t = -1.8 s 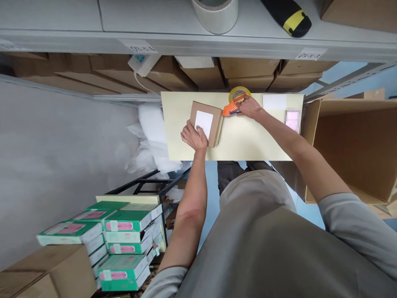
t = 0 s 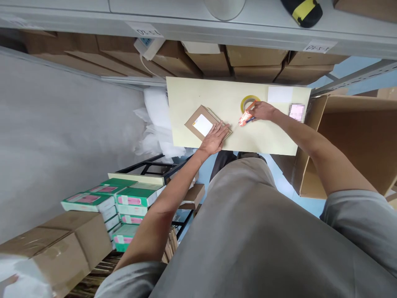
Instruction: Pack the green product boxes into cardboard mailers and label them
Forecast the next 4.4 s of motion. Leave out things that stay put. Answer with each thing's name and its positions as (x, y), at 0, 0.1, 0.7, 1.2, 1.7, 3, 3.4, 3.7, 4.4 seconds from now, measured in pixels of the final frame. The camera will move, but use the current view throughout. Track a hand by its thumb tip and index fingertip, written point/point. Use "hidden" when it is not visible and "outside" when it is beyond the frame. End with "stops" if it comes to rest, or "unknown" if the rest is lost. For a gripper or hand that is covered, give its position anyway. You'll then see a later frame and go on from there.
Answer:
brown cardboard mailer: (205, 126) (206, 126) (204, 124) (197, 128) (204, 125) (205, 129) (204, 129) (212, 130) (216, 132)
orange tape dispenser: (249, 110) (252, 109) (249, 112) (239, 104) (254, 117) stops
left hand: (221, 144)/(230, 130) (219, 145)/(230, 132) (218, 146)/(225, 140) (222, 129)/(227, 119) (203, 136)/(202, 127) (197, 131)/(190, 128) (199, 101)/(199, 113) (194, 127)/(199, 131) (202, 128)/(204, 130)
right hand: (252, 119)/(250, 113) (254, 119)/(252, 112) (240, 118)/(246, 117) (240, 113)/(246, 104) (250, 126)/(252, 118) (225, 131)/(226, 131) (230, 129)/(224, 131) (233, 132)/(231, 130) (227, 130)/(232, 130)

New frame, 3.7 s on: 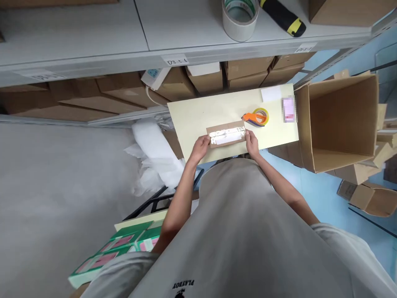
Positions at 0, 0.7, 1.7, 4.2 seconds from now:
brown cardboard mailer: (226, 135) (229, 136) (223, 127) (217, 132)
left hand: (210, 136)/(213, 140) (217, 136)/(216, 139) (224, 142)/(205, 133) (258, 101)/(258, 99)
right hand: (248, 129)/(242, 130) (242, 130)/(241, 130) (235, 139)/(237, 134) (271, 92)/(270, 93)

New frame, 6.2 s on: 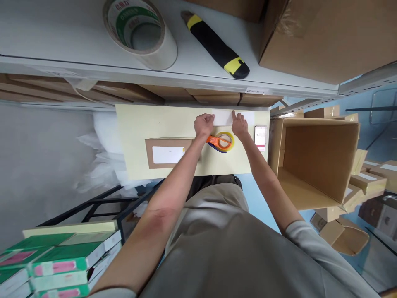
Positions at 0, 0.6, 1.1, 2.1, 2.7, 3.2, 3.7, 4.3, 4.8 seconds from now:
white shipping label: hidden (222, 121) (192, 147) (88, 214) (100, 220) (118, 213) (100, 213) outside outside
right hand: (237, 123)/(234, 111) (234, 123)/(233, 111) (203, 148)/(209, 148) (69, 244)/(106, 219) (88, 231)/(121, 219) (117, 215)/(134, 212) (109, 216)/(119, 214) (105, 150)/(114, 150) (25, 155)/(58, 152)

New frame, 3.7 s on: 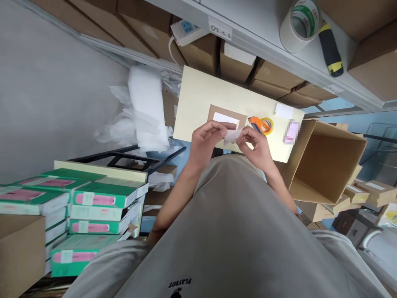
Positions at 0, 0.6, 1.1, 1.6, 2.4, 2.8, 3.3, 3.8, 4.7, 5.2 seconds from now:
white shipping label: (233, 136) (107, 121) (124, 105) (237, 140) (244, 139) (256, 133) (228, 135) (224, 131) (216, 132) (226, 124)
left hand: (227, 126)/(222, 132) (79, 129)/(98, 130) (119, 115)/(132, 120) (225, 147)/(225, 143) (231, 139)/(231, 130) (228, 133)/(224, 126) (224, 130)/(222, 129) (214, 131)/(213, 133) (205, 125)/(204, 124) (212, 122)/(209, 123)
right hand: (234, 141)/(238, 142) (190, 101)/(195, 104) (149, 84)/(161, 91) (242, 104)/(232, 121) (253, 135)/(256, 136) (254, 133)/(254, 136) (233, 142)/(236, 145) (238, 136)/(238, 140) (220, 148)/(218, 147) (238, 128)/(238, 131)

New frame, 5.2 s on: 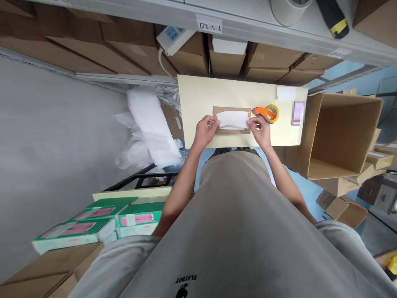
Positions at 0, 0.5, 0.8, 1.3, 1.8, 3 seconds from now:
left hand: (220, 121)/(217, 123) (219, 123)/(217, 125) (219, 123)/(218, 124) (219, 123)/(218, 124) (229, 123)/(229, 122) (235, 132)/(234, 120)
right hand: (246, 121)/(247, 124) (242, 123)/(244, 125) (244, 123)/(244, 125) (244, 123)/(243, 125) (238, 125)/(236, 119) (235, 134)/(234, 121)

